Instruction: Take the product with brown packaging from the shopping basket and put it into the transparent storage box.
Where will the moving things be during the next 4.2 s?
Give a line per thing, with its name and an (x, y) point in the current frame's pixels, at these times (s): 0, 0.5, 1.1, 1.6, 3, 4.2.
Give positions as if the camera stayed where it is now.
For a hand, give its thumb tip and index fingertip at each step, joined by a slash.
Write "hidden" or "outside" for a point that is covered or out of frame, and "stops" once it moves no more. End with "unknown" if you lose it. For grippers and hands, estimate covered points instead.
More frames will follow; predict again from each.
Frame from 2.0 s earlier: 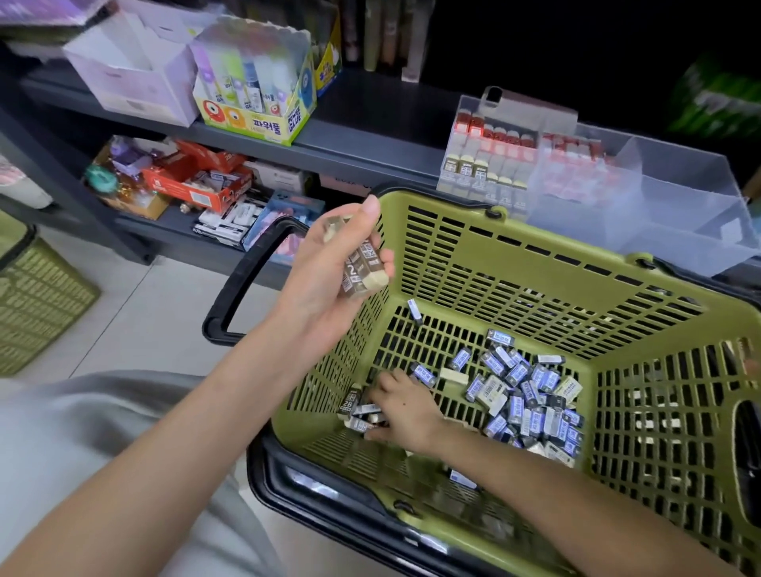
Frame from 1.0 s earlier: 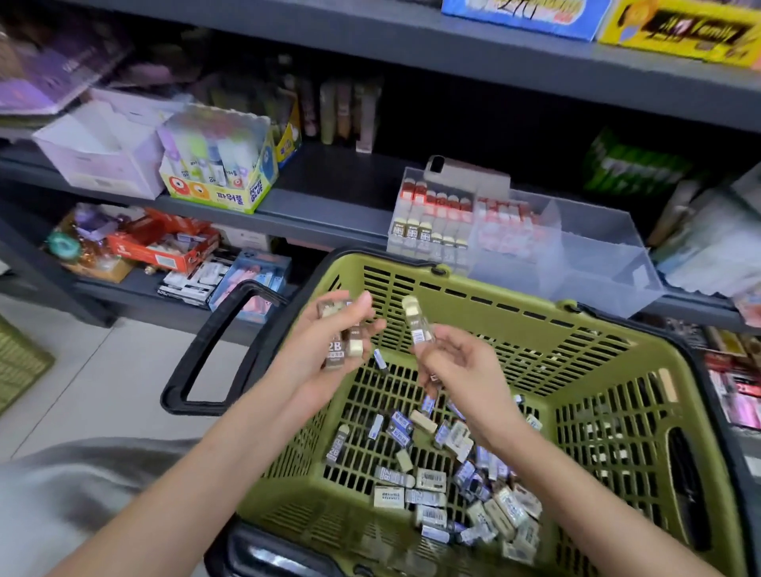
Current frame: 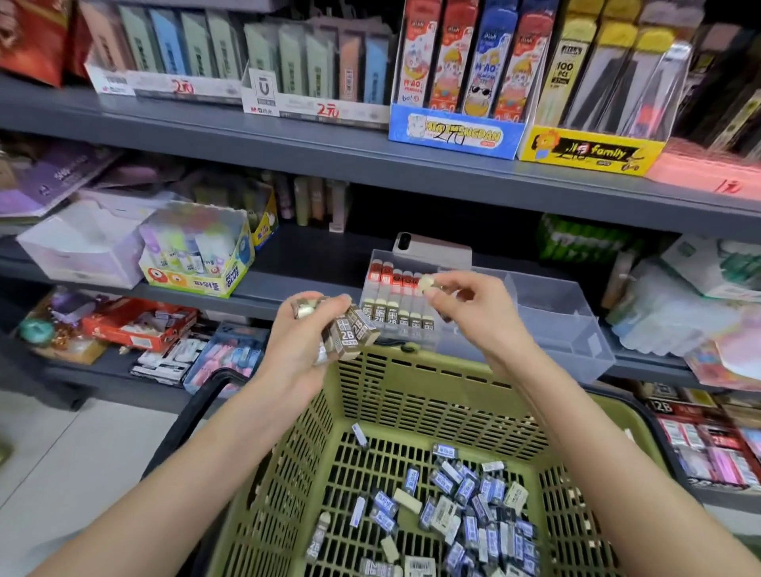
bunch of brown 2B erasers: (338, 331) (337, 331) (338, 331) (346, 333) (343, 336) (370, 278)
brown 2B eraser: (430, 285) (419, 314) (422, 318) (426, 321) hidden hidden
brown 2B eraser: (361, 326) (363, 324) (366, 322) (421, 291) hidden hidden
brown 2B eraser: hidden hidden hidden hidden (386, 334) (444, 295)
left hand: (350, 301)/(328, 296) (354, 301)/(336, 294) (354, 300)/(340, 292) (361, 300)/(346, 297) (368, 306)/(361, 305) (404, 291)/(384, 274)
right hand: (424, 289)/(421, 285) (404, 309)/(408, 304) (385, 283)/(387, 302) (420, 292)/(417, 277) (373, 332)/(367, 314) (431, 293)/(441, 276)

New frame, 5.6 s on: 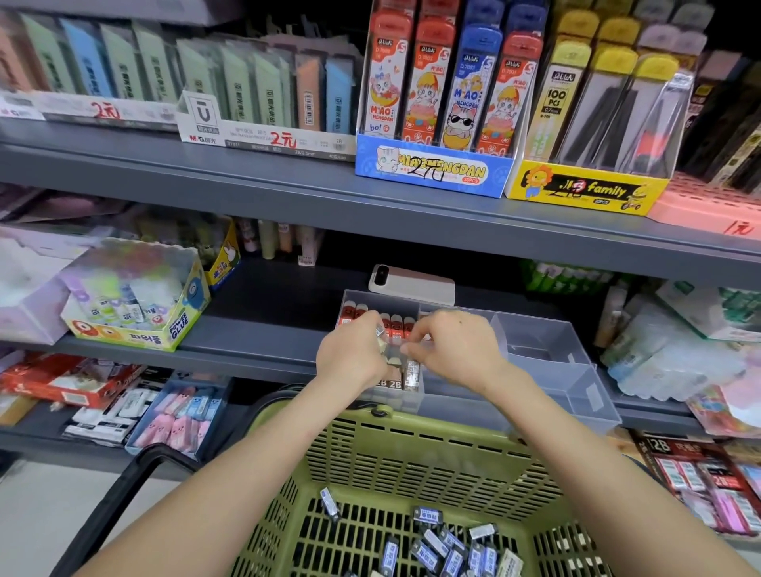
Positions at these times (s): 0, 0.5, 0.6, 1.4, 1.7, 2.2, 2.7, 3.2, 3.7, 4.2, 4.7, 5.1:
bunch of brown 2B erasers: (382, 338) (377, 335) (362, 352) (255, 390) (250, 390) (252, 391) (260, 393) hidden hidden hidden hidden hidden
brown 2B eraser: hidden hidden hidden (357, 345) (343, 350) (337, 362) stops
brown 2B eraser: hidden hidden hidden hidden hidden (281, 368) (364, 343) (352, 363) stops
brown 2B eraser: hidden hidden hidden hidden hidden hidden hidden (290, 356) (327, 389) (378, 343) (366, 359) (367, 367)
brown 2B eraser: hidden hidden hidden hidden hidden hidden hidden (257, 396) (257, 401) (270, 393) (291, 370) (311, 373)
left hand: (393, 361)/(378, 330) (409, 343)/(385, 329) (390, 313)/(383, 319) (275, 354)/(279, 350) (272, 350)/(283, 353) (279, 343)/(298, 348) (291, 351)/(300, 360) (298, 358)/(308, 353) (309, 363)/(315, 365) (282, 364)/(286, 357) (290, 362)/(294, 355) (317, 365)/(307, 348)
right hand: (396, 337)/(406, 334) (404, 339)/(400, 337) (399, 329)/(387, 332) (357, 332)/(360, 348) (350, 324)/(360, 347) (319, 331)/(319, 327) (358, 335)/(365, 325) (347, 346)/(363, 351) (339, 401)/(313, 371) (380, 350)/(383, 329) (373, 369)/(370, 344) (354, 329)/(350, 336)

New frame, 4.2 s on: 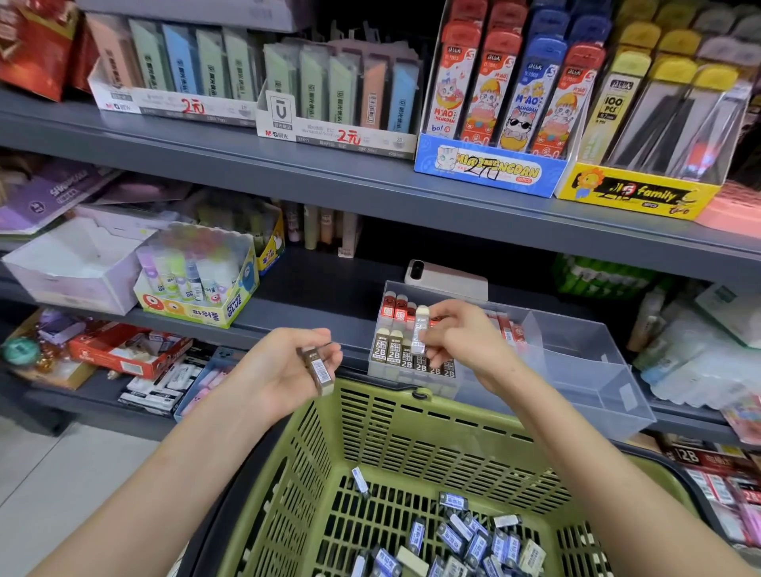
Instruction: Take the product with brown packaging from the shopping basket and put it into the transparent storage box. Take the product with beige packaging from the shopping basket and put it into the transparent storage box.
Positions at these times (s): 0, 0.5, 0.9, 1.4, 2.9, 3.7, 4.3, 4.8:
brown 2B eraser: (420, 331) (407, 345) (409, 352) stops
brown 2B eraser: (319, 370) (340, 350) (361, 353) (436, 345) (423, 354) stops
small bunch of brown erasers: hidden hidden hidden hidden hidden hidden (382, 559) (350, 551)
left hand: (333, 344)/(336, 338) (344, 341)/(345, 336) (371, 345)/(357, 330) (410, 364)/(410, 342) (330, 523)/(321, 479) (324, 516)/(318, 480) (388, 520)/(383, 486) (387, 524)/(382, 499)
right hand: (421, 337)/(423, 319) (413, 355)/(410, 332) (400, 315)/(395, 322) (445, 334)/(445, 336) outside outside outside/(384, 532) outside

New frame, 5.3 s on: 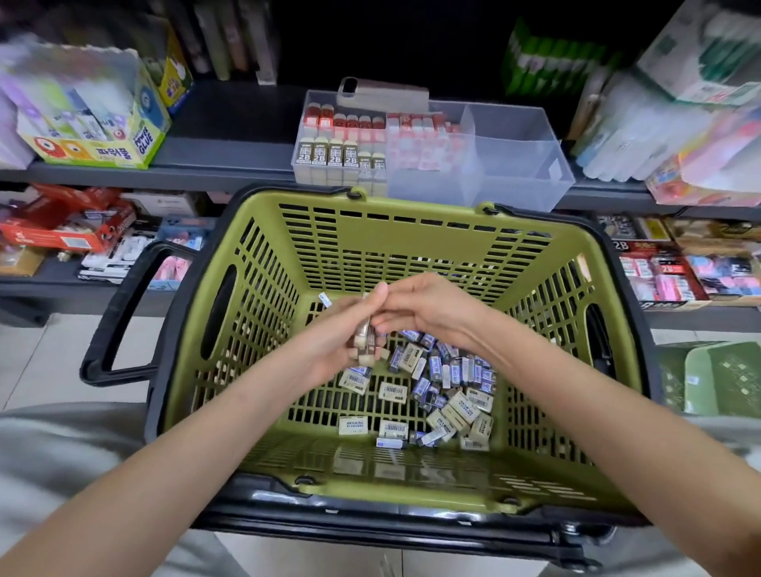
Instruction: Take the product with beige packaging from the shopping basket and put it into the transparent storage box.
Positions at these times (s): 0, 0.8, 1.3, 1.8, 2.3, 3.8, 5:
small bunch of brown erasers: (365, 340) (332, 296) (335, 312) (337, 314) (337, 308) (397, 205) (427, 161)
beige eraser: hidden hidden hidden hidden hidden (527, 111) (494, 136)
beige eraser: hidden hidden hidden hidden hidden (439, 154) (476, 98)
left hand: (394, 289)/(396, 311) (356, 267)/(354, 264) (365, 271)/(359, 292) (372, 282)/(363, 290) (371, 276)/(362, 282) (428, 154)/(428, 155) (461, 105)/(454, 121)
right hand: (372, 307)/(362, 308) (428, 335)/(409, 320) (453, 343)/(478, 340) (448, 339)/(457, 315) (451, 415)/(445, 382) (508, 117)/(526, 132) (489, 84)/(479, 128)

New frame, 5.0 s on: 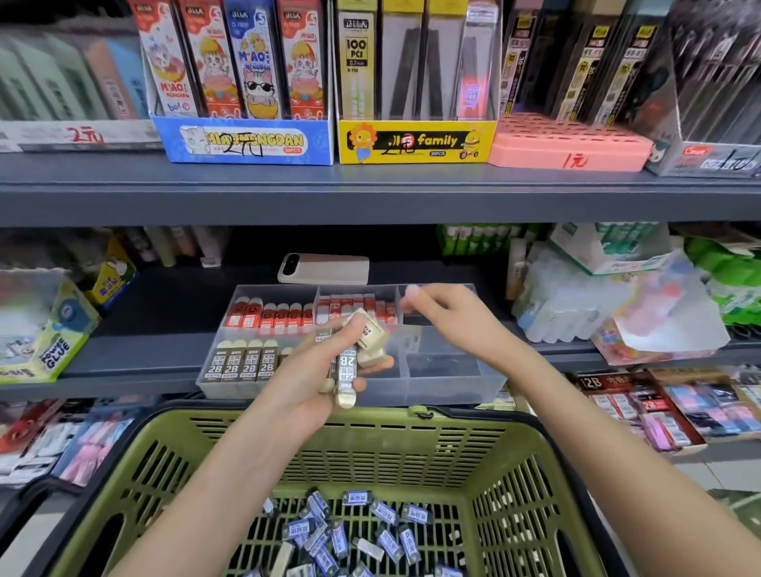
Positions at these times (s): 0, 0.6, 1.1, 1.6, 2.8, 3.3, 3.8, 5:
small bunch of brown erasers: (342, 372) (353, 369) (350, 364) (356, 355) (270, 399) (181, 392) (197, 384) hidden
beige eraser: (371, 332) (427, 302) (412, 325) (412, 325) hidden hidden hidden hidden
beige eraser: hidden (380, 337) (383, 329) (430, 289) hidden (411, 321) stops
brown 2B eraser: hidden hidden hidden hidden (364, 316) (291, 354) (289, 363) hidden
left hand: (368, 322)/(373, 320) (387, 334)/(383, 328) (383, 322)/(377, 316) (378, 320)/(379, 324) (295, 372)/(299, 352) (211, 365)/(218, 365) (223, 364)/(244, 354) (279, 376)/(283, 358)
right hand: (402, 286)/(404, 315) (428, 295)/(427, 285) (414, 279)/(418, 302) (439, 280)/(437, 276) (369, 310)/(369, 309) (280, 346)/(291, 329) (275, 338)/(278, 326) (295, 352)/(287, 345)

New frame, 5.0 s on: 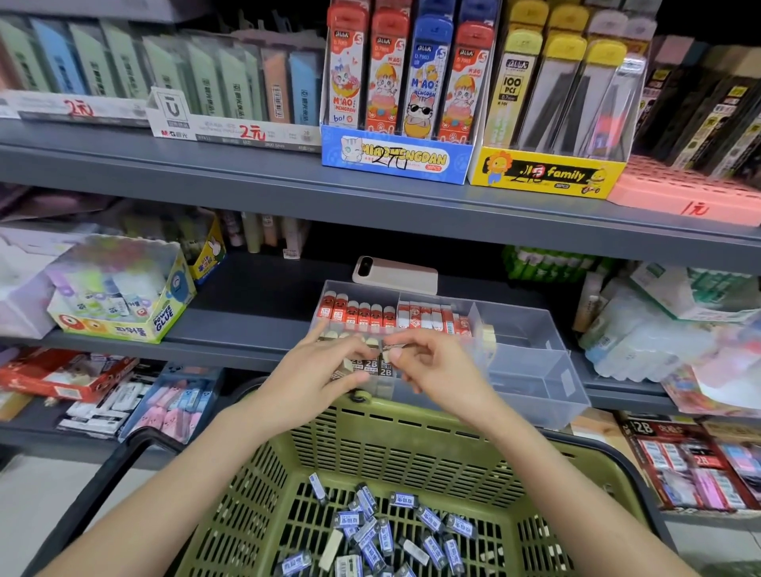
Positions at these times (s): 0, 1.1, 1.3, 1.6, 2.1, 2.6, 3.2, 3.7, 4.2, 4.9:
brown 2B eraser: hidden (432, 352) (476, 331) (419, 336) (313, 347) (313, 340) stops
beige eraser: (331, 550) (331, 550) (331, 550) (331, 550) (331, 550) (331, 550) (321, 540) (314, 531) (287, 567) (276, 565)
beige eraser: hidden hidden hidden hidden hidden outside outside outside outside (331, 542)
left hand: (374, 370)/(374, 354) (443, 300)/(472, 315) (444, 338)/(439, 331) (349, 377)/(336, 355) (315, 363)/(313, 336) (339, 463)/(339, 454) outside/(329, 537) (333, 552)/(324, 523) (323, 526)/(325, 529) (299, 509)/(313, 526)
right hand: (389, 350)/(381, 342) (425, 359)/(419, 347) (487, 323)/(477, 336) (416, 319)/(414, 331) (315, 325)/(317, 338) (422, 441)/(419, 459) (376, 571)/(381, 524) (411, 551)/(411, 527) outside (330, 562)/(330, 549)

